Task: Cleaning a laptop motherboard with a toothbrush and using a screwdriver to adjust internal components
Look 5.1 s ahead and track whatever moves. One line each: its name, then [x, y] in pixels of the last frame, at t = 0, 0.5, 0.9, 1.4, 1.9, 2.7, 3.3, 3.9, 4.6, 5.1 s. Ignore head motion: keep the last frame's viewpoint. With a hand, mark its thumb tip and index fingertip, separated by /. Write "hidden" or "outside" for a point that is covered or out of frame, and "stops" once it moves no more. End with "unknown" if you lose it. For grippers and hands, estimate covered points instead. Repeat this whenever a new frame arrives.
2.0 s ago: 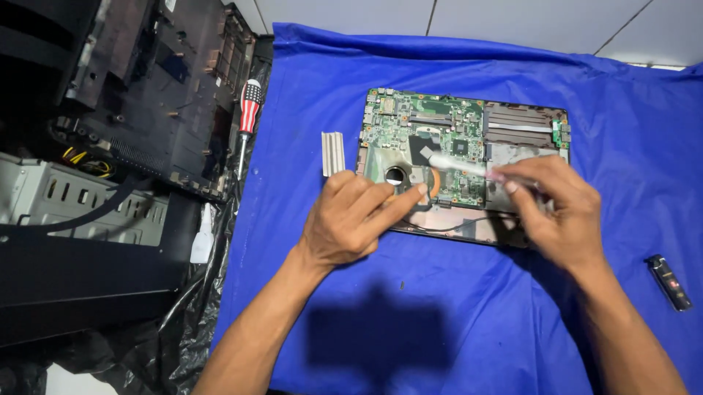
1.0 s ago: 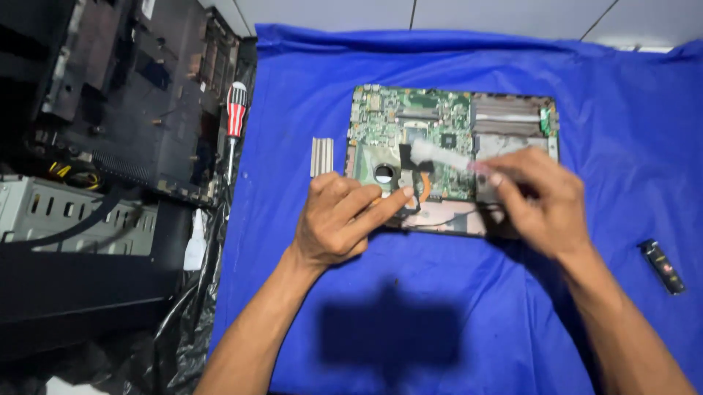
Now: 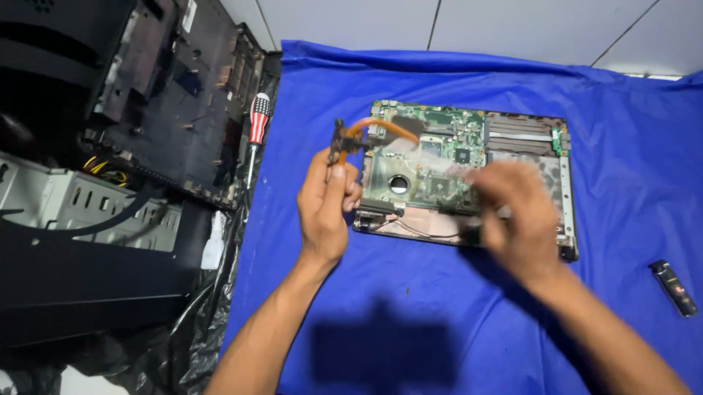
pink and white toothbrush: [464, 172] [544, 145] [517, 182] [522, 140] [505, 131] [466, 133] [452, 136] [443, 142] [445, 140] [456, 149]
copper pipe heatsink: [349, 140] [313, 125] [304, 120] [363, 123] [421, 125] [424, 143] [421, 147] [418, 147] [420, 149] [424, 145]
left hand: [338, 168]/[350, 151] [315, 153]/[318, 151] [311, 146]/[305, 133] [379, 154]/[368, 131] [388, 136]/[407, 122] [370, 162]/[367, 143] [363, 168]/[362, 150] [363, 174]/[359, 153] [364, 174]/[361, 150] [371, 163]/[364, 143]
right hand: [485, 191]/[472, 175] [546, 170]/[548, 153] [494, 201]/[492, 192] [469, 171]/[462, 160] [469, 164]/[468, 137] [446, 165]/[450, 172] [439, 166]/[447, 173] [438, 169]/[447, 173] [438, 168]/[449, 173] [448, 173]/[446, 158]

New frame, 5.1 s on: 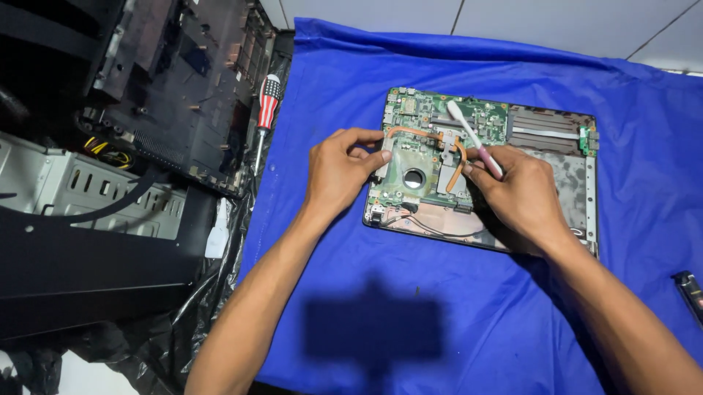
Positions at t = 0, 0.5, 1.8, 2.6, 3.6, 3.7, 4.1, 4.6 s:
pink and white toothbrush: [479, 145] [487, 146] [489, 155] [488, 155] [495, 156] [494, 155] [497, 155] hidden
copper pipe heatsink: [445, 139] [447, 140] [446, 143] [447, 142] [448, 142] [448, 141] [447, 142] [463, 150]
left hand: [386, 156]/[380, 134] [387, 160]/[381, 142] [385, 161]/[381, 147] [388, 163]/[387, 144] [382, 163]/[385, 148] [381, 163]/[386, 149] [379, 163]/[384, 147] [270, 126]/[248, 109]
right hand: [468, 169]/[467, 153] [472, 175]/[471, 155] [468, 176]/[474, 156] [470, 177]/[474, 155] [471, 176]/[475, 156] [472, 177]/[474, 156] [479, 175]/[486, 153] unknown

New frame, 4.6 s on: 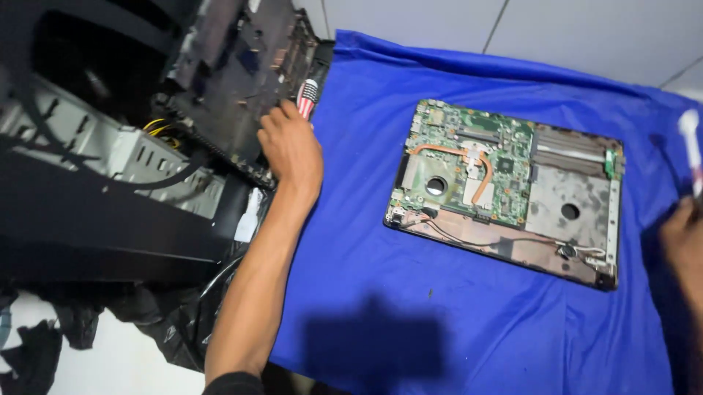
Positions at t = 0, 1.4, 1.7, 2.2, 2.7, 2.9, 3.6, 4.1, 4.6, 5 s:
stars-and-stripes screwdriver: [305, 105] [555, 97] [546, 99] [520, 105] [530, 96] [531, 96] [535, 98] [528, 97] stops
left hand: [305, 124]/[287, 107] [476, 163]/[483, 148] [476, 163]/[483, 150] [464, 159]/[481, 148] [458, 159]/[481, 148] [456, 159]/[482, 148] [444, 160]/[481, 149] [433, 172]/[480, 146] stops

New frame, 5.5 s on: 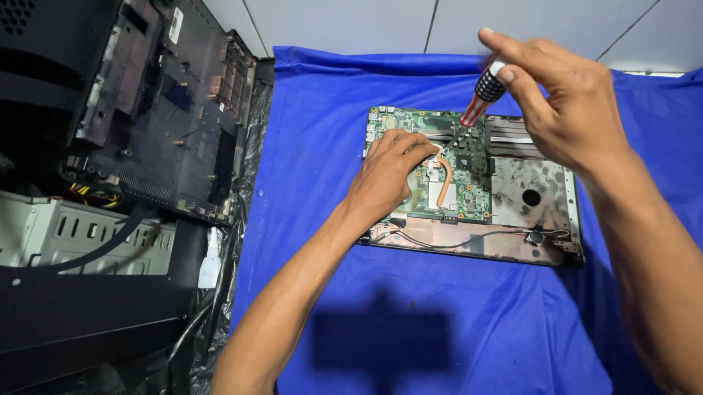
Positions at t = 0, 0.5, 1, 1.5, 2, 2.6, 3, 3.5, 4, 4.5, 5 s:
stars-and-stripes screwdriver: [479, 105] [478, 101] [482, 104] [482, 105] [478, 107] [471, 129] [461, 134] [461, 129] [461, 123] [456, 123] [454, 128]
left hand: [393, 180]/[435, 151] [392, 182]/[436, 152] [392, 182]/[435, 152] [393, 181]/[435, 152] [416, 164]/[438, 151] [424, 165]/[438, 150] [415, 164]/[437, 151] [386, 164]/[424, 138] [382, 181]/[392, 164] stops
right hand: [500, 69]/[485, 37] [507, 69]/[493, 25] [501, 76]/[503, 23] [507, 73]/[497, 32] [473, 111]/[489, 38] [466, 133]/[486, 65] [477, 120]/[464, 70] [479, 104]/[470, 50] [480, 91]/[468, 49] [474, 104]/[465, 56] [475, 94]/[465, 64]

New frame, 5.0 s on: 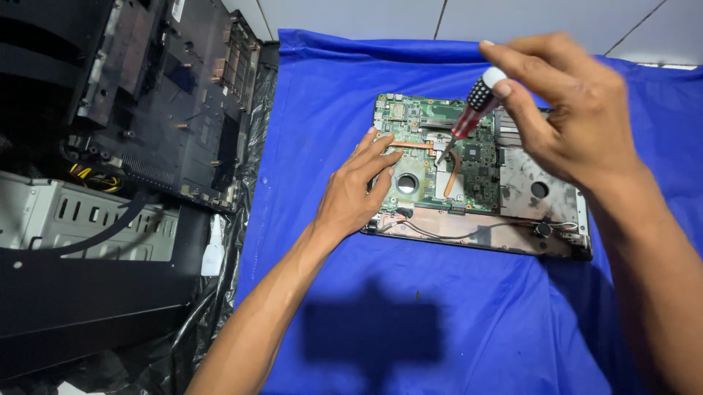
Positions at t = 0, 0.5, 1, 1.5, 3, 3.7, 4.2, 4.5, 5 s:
stars-and-stripes screwdriver: [470, 115] [471, 117] [474, 120] [473, 121] [467, 89] [463, 92] [457, 94] [449, 97] [449, 96]
left hand: [386, 170]/[400, 153] [387, 170]/[400, 153] [387, 171]/[400, 154] [386, 170]/[400, 154] [386, 170]/[401, 154] [387, 170]/[401, 154] [386, 170]/[400, 154] [387, 172]/[400, 155] [432, 115]/[428, 44]
right hand: [494, 79]/[485, 47] [497, 77]/[486, 48] [495, 84]/[494, 45] [489, 95]/[481, 55] [468, 86]/[483, 19] [466, 88]/[476, 22] [474, 81]/[467, 21] [465, 67]/[450, 25] [436, 66]/[459, 37]

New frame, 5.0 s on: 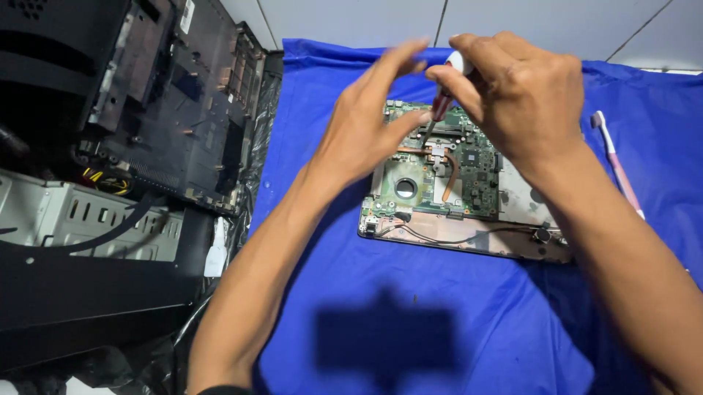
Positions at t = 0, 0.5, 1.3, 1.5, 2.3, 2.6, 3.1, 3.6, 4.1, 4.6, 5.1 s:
stars-and-stripes screwdriver: [443, 101] [433, 89] [434, 86] [431, 85] [435, 85] [433, 86] [439, 85] [437, 88] [435, 89] [436, 89] [442, 85]
left hand: [427, 119]/[421, 51] [432, 78]/[443, 40] [435, 55]/[445, 37] [437, 49]/[439, 41] [428, 54]/[438, 46] [436, 53]/[434, 43] [435, 53]/[447, 44] [444, 60]/[447, 43] [450, 53]/[438, 49] [441, 56]/[443, 51] [444, 61]/[452, 46]
right hand: [430, 71]/[452, 43] [486, 169]/[479, 137] [487, 177]/[483, 147] stops

